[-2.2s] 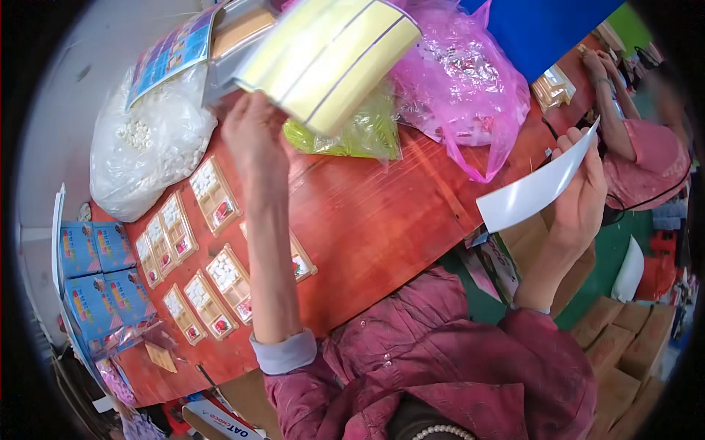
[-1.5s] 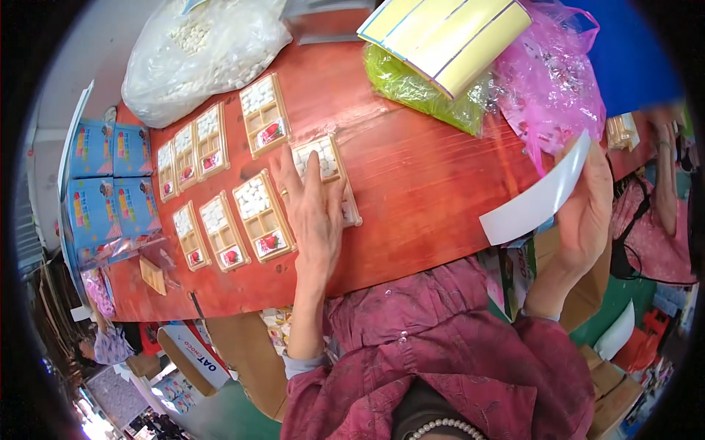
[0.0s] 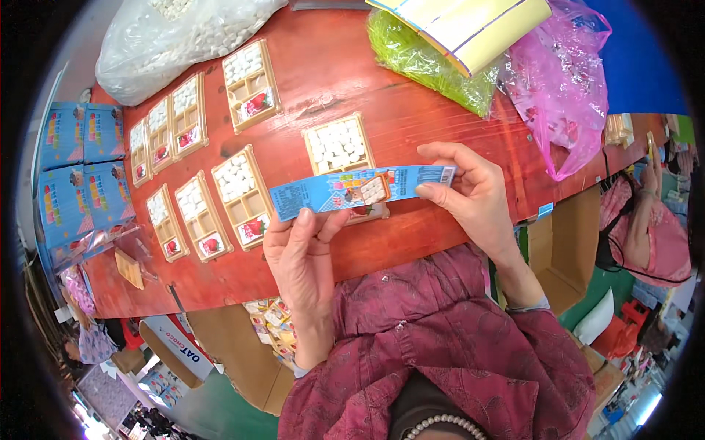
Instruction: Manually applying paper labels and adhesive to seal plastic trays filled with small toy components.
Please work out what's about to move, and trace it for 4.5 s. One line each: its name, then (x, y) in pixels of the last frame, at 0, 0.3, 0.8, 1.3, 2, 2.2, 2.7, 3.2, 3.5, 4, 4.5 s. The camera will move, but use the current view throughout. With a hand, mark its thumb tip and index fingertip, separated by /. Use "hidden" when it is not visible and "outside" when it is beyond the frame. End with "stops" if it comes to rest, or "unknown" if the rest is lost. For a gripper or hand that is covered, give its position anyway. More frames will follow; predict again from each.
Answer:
beige plastic tray of white pieces: (346, 170) (346, 170) (346, 170) (346, 170) (346, 170) (346, 170) (343, 173) (340, 257) (336, 267) (325, 268) (345, 253)
blue printed label strip: (361, 188) (364, 192) (409, 240) (353, 213) (348, 183) (347, 181) (348, 184) (347, 273) (344, 279) (341, 282) (354, 283)
left hand: (303, 215)/(304, 194) (301, 227)/(299, 201) (422, 261)/(404, 232) (307, 215)/(295, 205) (308, 199)/(305, 205) (307, 194)/(305, 201) (313, 195)/(311, 206) (326, 289)/(321, 294) (328, 300)/(327, 283) (336, 301)/(322, 286) (355, 294)/(343, 284)
right hand: (424, 189)/(422, 154) (443, 181)/(446, 152) (421, 230)/(389, 178) (399, 217)/(397, 200) (373, 167)/(382, 157) (372, 165)/(383, 156) (376, 169)/(386, 157) (367, 253)/(373, 238) (362, 262)/(367, 243) (364, 267)/(376, 254) (372, 269)/(376, 250)

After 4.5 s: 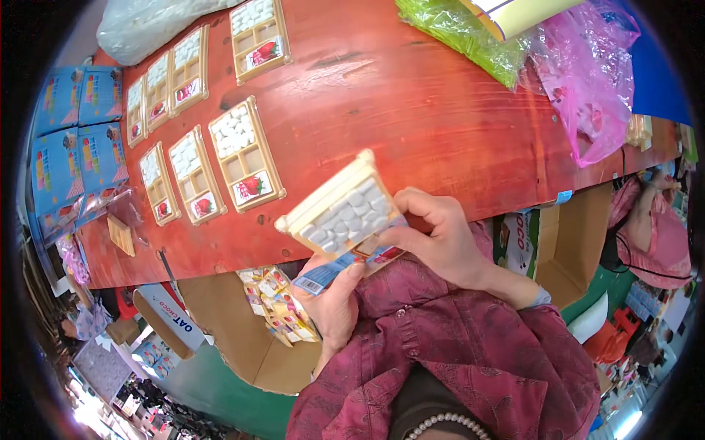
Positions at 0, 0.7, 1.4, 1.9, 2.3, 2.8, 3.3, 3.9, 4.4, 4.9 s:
beige plastic tray of white pieces: (350, 218) (432, 273) (425, 256) (421, 244) (407, 214) (396, 208) (398, 210) (393, 215) (396, 217) (407, 218)
blue printed label strip: (358, 253) (405, 248) (408, 248) (408, 239) (418, 202) (413, 205) (410, 213) (410, 230) (409, 226) (422, 219)
left hand: (358, 266)/(345, 254) (372, 299)/(373, 278) (394, 274)/(388, 255) (391, 260)/(379, 237) (365, 240)/(354, 190) (378, 220)/(368, 191) (383, 227)/(371, 196) (379, 223)/(372, 193) (382, 226)/(374, 195) (391, 225)/(385, 197)
right hand: (380, 238)/(385, 218) (433, 270)/(423, 253) (426, 270)/(432, 254) (422, 263)/(434, 246) (406, 236)/(422, 223) (430, 212)/(437, 180) (417, 207)/(422, 197) (413, 219)/(419, 216) (403, 222)/(396, 187) (414, 191)/(437, 120)

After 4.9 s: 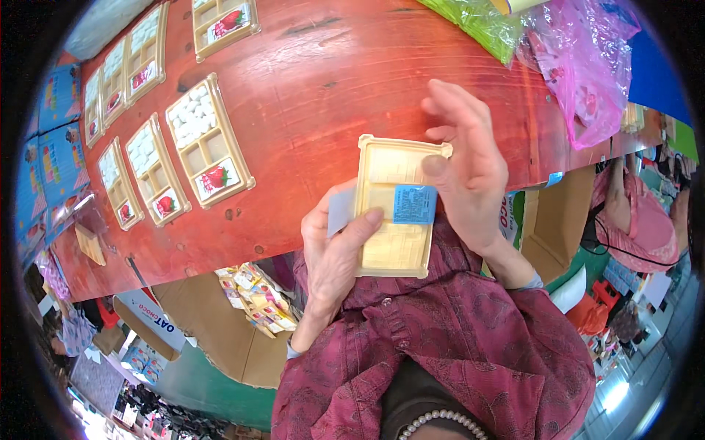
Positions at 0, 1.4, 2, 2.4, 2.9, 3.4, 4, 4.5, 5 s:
beige plastic tray of white pieces: (398, 205) (392, 181) (401, 178) (399, 181) (387, 189) (383, 190) (382, 185) (381, 185) (375, 184)
blue printed label strip: (412, 205) (393, 179) (400, 181) (396, 181) (386, 189) (384, 190) (384, 185) (382, 184) (376, 183)
left hand: (378, 213)/(369, 181) (370, 217)/(345, 155) (388, 205)/(363, 151) (366, 204)/(358, 151) (356, 186)/(354, 172) (368, 177)/(361, 172) (375, 176)/(367, 167) (378, 175)/(353, 141) (375, 166)/(335, 127)
right hand: (407, 175)/(433, 93) (392, 179)/(415, 116) (417, 172)/(429, 120) (413, 165)/(418, 118) (402, 175)/(406, 119) (397, 179)/(407, 119) (387, 182)/(400, 117) (381, 187)/(394, 116) (382, 199)/(385, 114)

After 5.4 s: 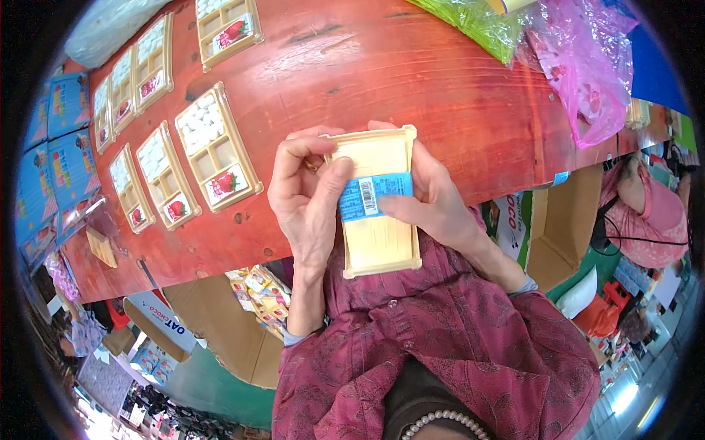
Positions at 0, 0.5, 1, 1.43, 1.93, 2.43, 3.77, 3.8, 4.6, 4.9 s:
beige plastic tray of white pieces: (374, 199) (393, 199) (237, 201) (245, 318) hidden hidden hidden hidden hidden hidden
blue printed label strip: (374, 196) (392, 186) (268, 216) hidden hidden hidden hidden hidden hidden hidden
beige plastic tray of white pieces: (217, 147) (217, 147) (217, 147) (217, 147) (217, 147) (217, 147) (212, 146) (215, 144) (341, 138) (341, 138)
blue printed label strip: (562, 178) (562, 178) (562, 178) (562, 178) (566, 211) (574, 218) (537, 191) (536, 191) (441, 177) (421, 203)
left hand: (340, 157)/(333, 148) (344, 201)/(351, 167) (241, 243)/(232, 219) (242, 322)/(249, 314) (239, 304)/(236, 301) (199, 251)/(195, 235) (263, 156)/(225, 126) (271, 156)/(232, 123) (335, 183)/(311, 161) (348, 182)/(346, 177)
right hand: (380, 203)/(375, 127) (401, 176)/(375, 134) (463, 157)/(441, 136) (585, 194)/(581, 185) (572, 195)/(568, 190) (572, 190)/(566, 190) (526, 163)/(515, 145) (523, 163)/(512, 144) (419, 151)/(398, 137) (394, 186)/(375, 160)

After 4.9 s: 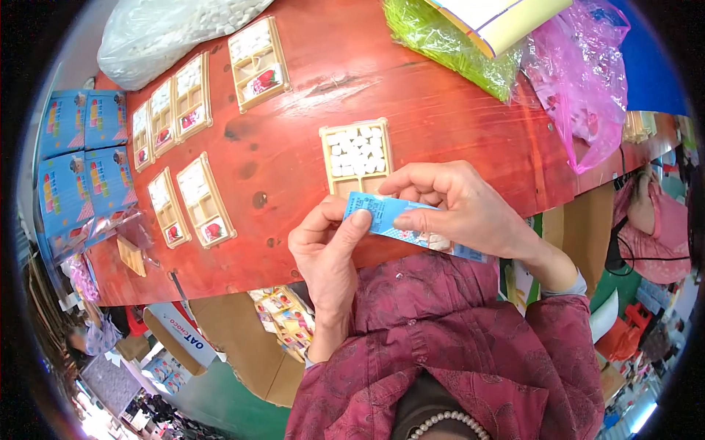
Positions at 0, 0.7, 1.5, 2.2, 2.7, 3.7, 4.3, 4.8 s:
blue printed label strip: (424, 231) (384, 255) (415, 223) (376, 207) (372, 189) stops
left hand: (365, 213)/(363, 209) (367, 254)/(348, 231) (381, 252)/(372, 232) (322, 209)/(300, 194) (322, 196)/(302, 183) (325, 193)/(307, 177) (325, 195)/(305, 179) (348, 196)/(306, 174)
right hand: (403, 217)/(388, 195) (446, 222)/(438, 183) (477, 195)/(480, 171) (436, 207)/(438, 202) (427, 183)/(434, 187) (421, 180)/(434, 184) (417, 184)/(436, 187) (418, 186)/(437, 184)

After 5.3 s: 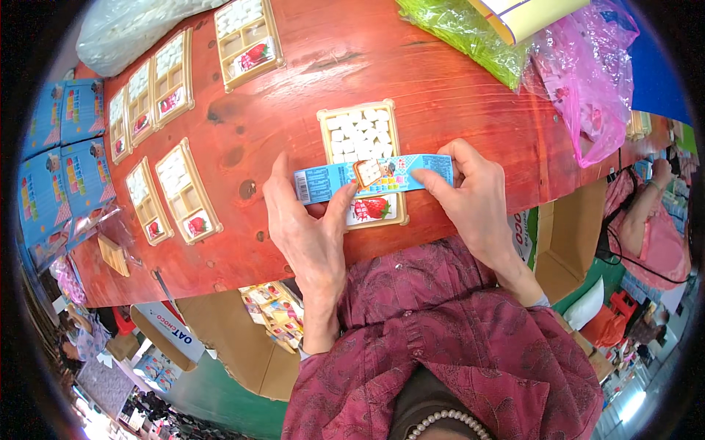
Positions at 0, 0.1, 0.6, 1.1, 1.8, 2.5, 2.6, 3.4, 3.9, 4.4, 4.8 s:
beige plastic tray of white pieces: (362, 165) (362, 165) (321, 238) (319, 257) (342, 266) (304, 297) (305, 295) (315, 279) (325, 313) (343, 293) (391, 221)
blue printed label strip: (373, 175) (374, 175) (332, 251) (331, 262) (362, 295) (336, 328) (337, 323) (362, 289) (367, 312) (383, 297) (328, 266)
left hand: (344, 185)/(287, 156) (343, 186)/(282, 155) (316, 265)/(269, 268) (311, 283)/(305, 265) (321, 280)/(329, 254) (311, 283)/(335, 288) (308, 281)/(334, 288) (321, 284)/(328, 272) (316, 304)/(334, 294) (311, 271)/(339, 275) (357, 260)/(338, 243)
right hand: (423, 171)/(441, 171) (423, 172)/(441, 171) (369, 238)/(386, 225) (361, 245)/(375, 230) (351, 261)/(350, 258) (363, 276)/(361, 276) (380, 285)/(366, 276) (372, 279)/(364, 272) (367, 307)/(369, 295) (373, 283)/(374, 269) (398, 273)/(383, 229)

